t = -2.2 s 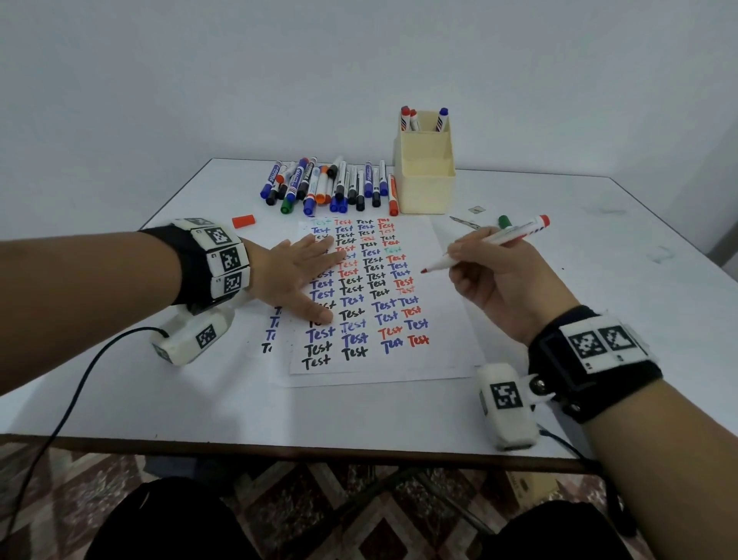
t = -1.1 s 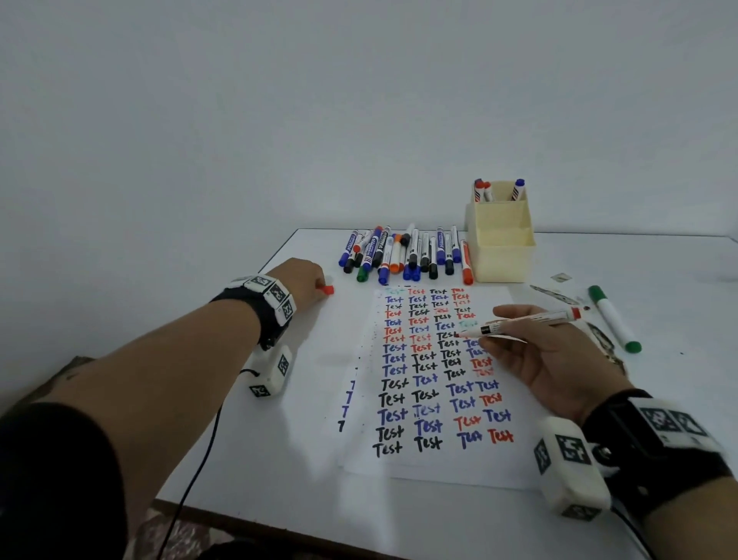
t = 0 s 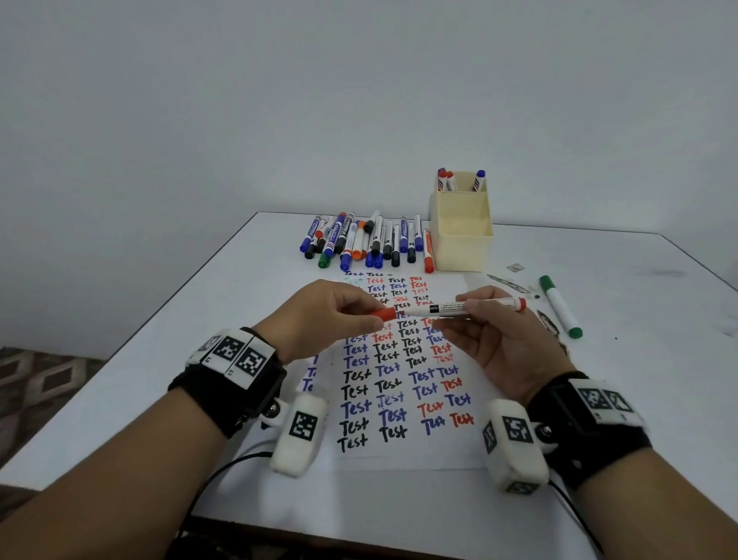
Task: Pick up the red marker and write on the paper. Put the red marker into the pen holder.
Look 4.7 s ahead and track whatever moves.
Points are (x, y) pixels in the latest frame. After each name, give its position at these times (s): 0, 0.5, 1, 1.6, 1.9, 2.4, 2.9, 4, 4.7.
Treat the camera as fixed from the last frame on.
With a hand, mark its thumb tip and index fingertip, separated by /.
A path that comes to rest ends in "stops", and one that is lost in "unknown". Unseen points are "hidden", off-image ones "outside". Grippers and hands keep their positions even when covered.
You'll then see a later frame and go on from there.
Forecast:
red marker: (464, 308) (462, 311) (461, 308) (460, 308) (458, 309) (477, 214) (470, 141) (472, 181) (472, 181)
red marker cap: (385, 314) (394, 316) (404, 311) (403, 312) (403, 312) (424, 231) (455, 173) hidden hidden
left hand: (384, 321)/(390, 312) (392, 319)/(400, 310) (397, 313)/(403, 309) (368, 338)/(366, 284) (347, 360)/(348, 294) (337, 360)/(340, 290) stops
right hand: (465, 303)/(461, 300) (462, 306)/(456, 304) (459, 303)/(447, 298) (463, 301)/(450, 299) (460, 304)/(451, 298) (478, 215)/(502, 189) (478, 130)/(483, 108) (421, 254)/(414, 251) (432, 266)/(416, 261)

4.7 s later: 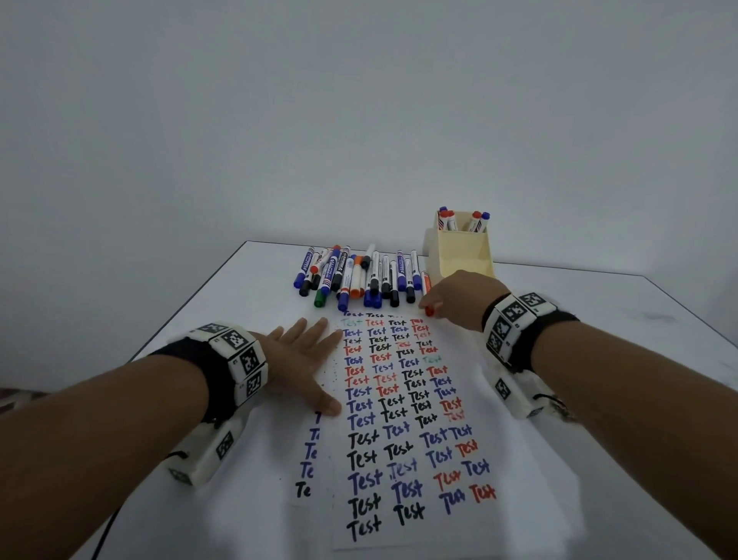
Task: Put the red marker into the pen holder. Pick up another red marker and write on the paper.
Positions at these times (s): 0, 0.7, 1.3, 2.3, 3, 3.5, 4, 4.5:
red marker: (428, 290) (442, 355) (439, 337) (433, 336) (439, 337) (439, 333) stops
red marker cap: (430, 309) (444, 381) (418, 373) hidden hidden (339, 323) (300, 322) (298, 325)
left hand: (340, 414)/(336, 332) (337, 413)/(336, 332) (330, 391)/(333, 330) (398, 350)/(378, 358) (405, 345)/(392, 354) (338, 332)/(346, 313) (301, 327)/(303, 321) (320, 333)/(316, 304)
right hand: (436, 308)/(418, 303) (427, 337)/(437, 322) (439, 338)/(456, 301) (433, 338)/(433, 328) (436, 333)/(426, 330) (444, 330)/(445, 323) stops

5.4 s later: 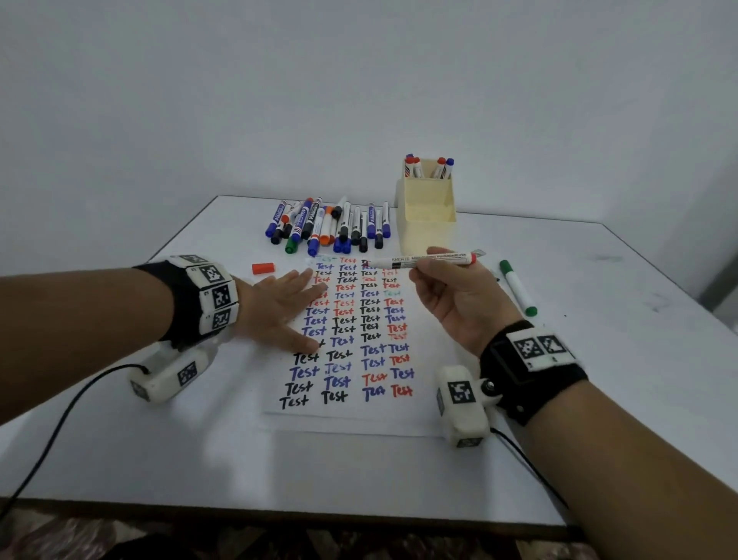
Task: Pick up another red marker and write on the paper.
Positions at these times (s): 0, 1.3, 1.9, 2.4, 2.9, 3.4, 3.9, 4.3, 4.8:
red marker: (424, 261) (451, 358) (455, 359) (455, 359) (459, 359) (463, 356) (467, 354) (470, 290) (437, 276)
right hand: (422, 261)/(430, 250) (416, 375)/(429, 371) (411, 377)/(430, 378) (414, 377)/(428, 380) (412, 382)/(432, 383) (422, 379)/(442, 382) (424, 378)/(448, 380) (427, 295)/(437, 297) (410, 270)/(419, 265)

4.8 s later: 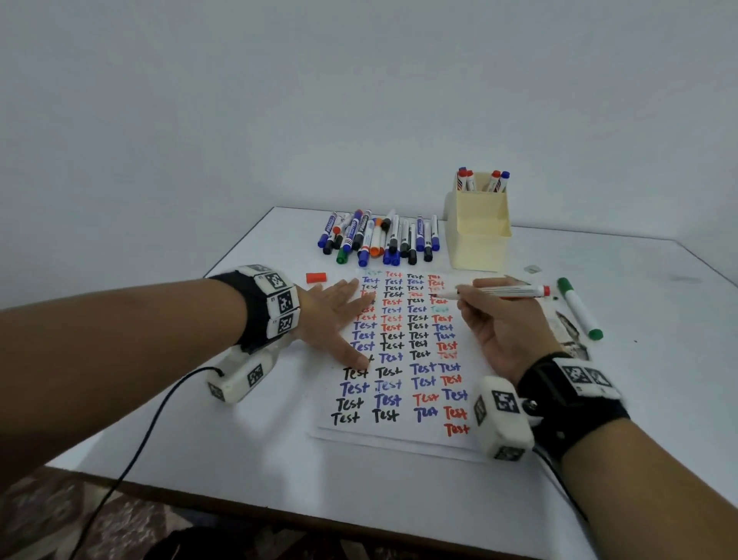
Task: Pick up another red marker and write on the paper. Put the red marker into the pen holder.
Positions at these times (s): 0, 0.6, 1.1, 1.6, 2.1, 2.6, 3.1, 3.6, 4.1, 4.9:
red marker: (494, 292) (470, 294) (455, 293) (455, 290) (455, 293) (452, 291) (485, 222) (504, 140) (500, 153) (496, 171)
red marker cap: (316, 277) (320, 276) (384, 287) (408, 288) (407, 293) (406, 288) (436, 242) (483, 168) hidden hidden
cream pen holder: (479, 224) (479, 224) (479, 224) (479, 224) (479, 224) (479, 224) (479, 224) (479, 224) (479, 224) (490, 207)
left hand: (365, 367)/(370, 293) (322, 282)/(317, 276) (379, 293)/(385, 285) (398, 286)/(405, 293) (398, 288)/(403, 296) (371, 341)/(360, 285) (365, 343)/(361, 284) stops
right hand: (465, 285)/(474, 280) (457, 296)/(465, 288) (457, 295)/(457, 288) (457, 291)/(456, 285) (456, 292)/(452, 285) (464, 289)/(471, 282) (492, 218)/(516, 188) (517, 122)/(517, 108) (485, 174)/(495, 145) (447, 224)/(441, 208)

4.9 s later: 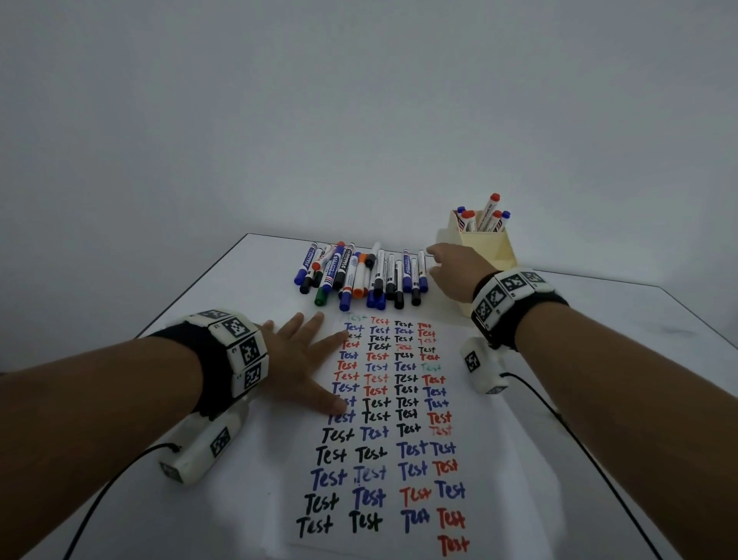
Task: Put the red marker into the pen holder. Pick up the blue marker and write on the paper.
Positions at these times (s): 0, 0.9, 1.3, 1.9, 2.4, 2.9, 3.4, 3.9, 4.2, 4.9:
blue marker: (422, 269) (426, 294) (437, 294) (495, 281) (496, 367) (484, 369) (498, 372) (491, 366) (491, 368) (513, 368)
blue marker cap: (423, 284) (429, 313) (440, 316) (451, 327) (442, 377) (423, 368) (377, 340) (338, 317) (297, 317) hidden
cream pen holder: (484, 251) (482, 254) (482, 254) (487, 269) stops
left hand: (345, 413)/(344, 332) (345, 411)/(344, 332) (344, 413)/(345, 332) (344, 415)/(344, 332) (351, 415)/(344, 333) (441, 389)/(439, 358) (461, 374)/(454, 373) (333, 321)/(338, 306) (293, 317)/(299, 311) (372, 380)/(376, 322)
right hand: (438, 266)/(431, 248) (415, 296)/(420, 286) (432, 302)/(437, 283) (472, 298)/(480, 278) (491, 369)/(490, 366) (482, 378)/(481, 362) (492, 378)/(480, 366) (499, 364)/(490, 360) (496, 364)/(486, 360) (515, 358)/(509, 363)

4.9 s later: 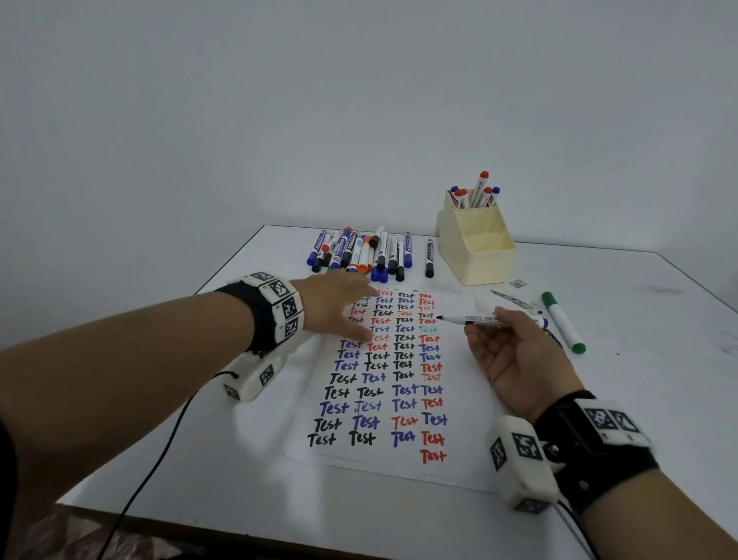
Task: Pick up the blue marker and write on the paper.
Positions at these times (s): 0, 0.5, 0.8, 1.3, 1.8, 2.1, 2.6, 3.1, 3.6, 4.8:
blue marker: (494, 320) (496, 320) (497, 319) (501, 317) (499, 294) (489, 264) (463, 275) (461, 278) (460, 279) (467, 278)
paper sheet with "Test" writing: (390, 369) (391, 371) (391, 372) (387, 387) stops
left hand: (373, 336)/(377, 291) (381, 341)/(378, 305) (394, 346)/(383, 294) (377, 357)/(372, 303) (362, 373)/(361, 308) stops
right hand: (494, 310)/(488, 313) (498, 309)/(491, 313) (499, 307)/(492, 311) (503, 305)/(497, 309) (503, 280)/(494, 288) (466, 270)/(470, 264) (441, 284)/(442, 284) (437, 287)/(439, 285) (435, 289)/(438, 286) (445, 288)/(446, 289)

